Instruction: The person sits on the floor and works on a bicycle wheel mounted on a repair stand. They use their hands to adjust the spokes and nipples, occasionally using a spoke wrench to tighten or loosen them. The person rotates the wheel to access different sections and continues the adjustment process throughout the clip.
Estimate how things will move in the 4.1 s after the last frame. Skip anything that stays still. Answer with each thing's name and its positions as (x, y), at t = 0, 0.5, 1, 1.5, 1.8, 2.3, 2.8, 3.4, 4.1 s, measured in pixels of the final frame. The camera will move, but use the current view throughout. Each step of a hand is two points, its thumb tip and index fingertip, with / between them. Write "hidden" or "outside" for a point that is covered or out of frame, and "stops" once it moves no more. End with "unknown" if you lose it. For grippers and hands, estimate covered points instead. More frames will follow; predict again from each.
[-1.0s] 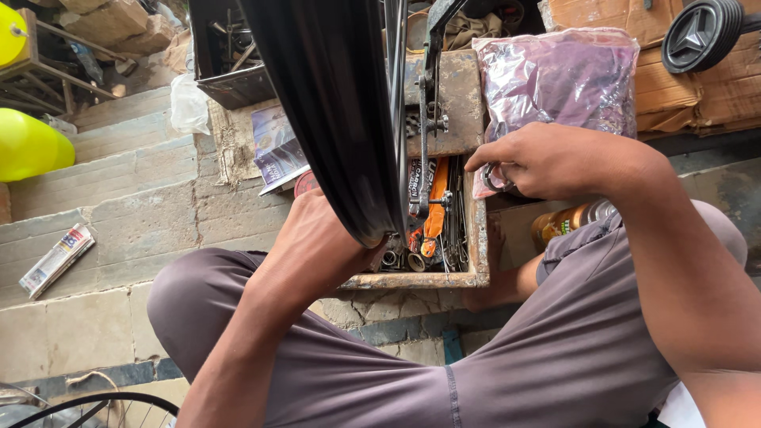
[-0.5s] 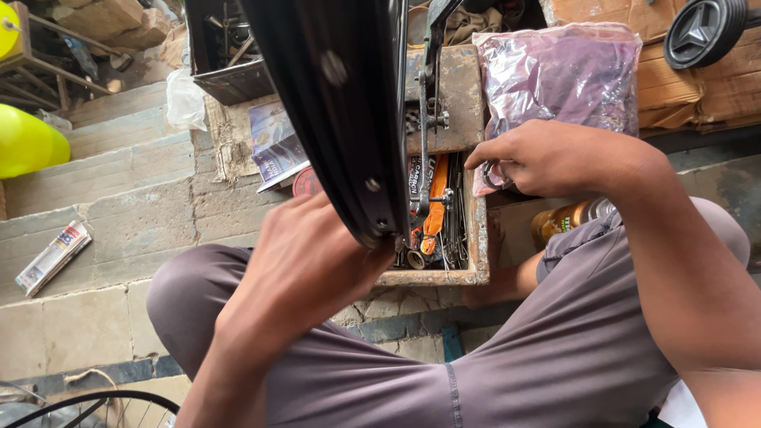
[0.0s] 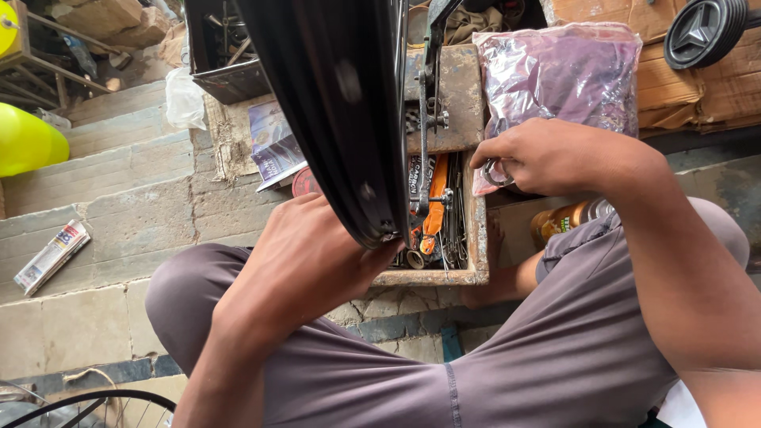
black spoked bicycle wheel: (342, 101) (356, 101) (317, 110) (262, 141) (257, 142) (292, 129) (293, 136) (294, 142) (293, 132)
round metal spoke wrench: (496, 172) (497, 165) (424, 167) (394, 176) (390, 172) (396, 160) (389, 172) (385, 183) hidden
left hand: (396, 240)/(382, 233) (399, 235)/(386, 225) (376, 243)/(356, 224) (333, 147)/(330, 148) (374, 149)/(369, 135) (381, 147)/(379, 147) (383, 149)/(380, 141) (387, 154)/(390, 156) (370, 129)/(368, 118)
right hand: (500, 172)/(473, 163) (503, 169)/(474, 156) (437, 177)/(418, 146) (401, 176)/(387, 160) (400, 183)/(387, 158) (406, 194)/(409, 175) (402, 175)/(394, 157) (397, 183)/(394, 163) (405, 149)/(401, 134)

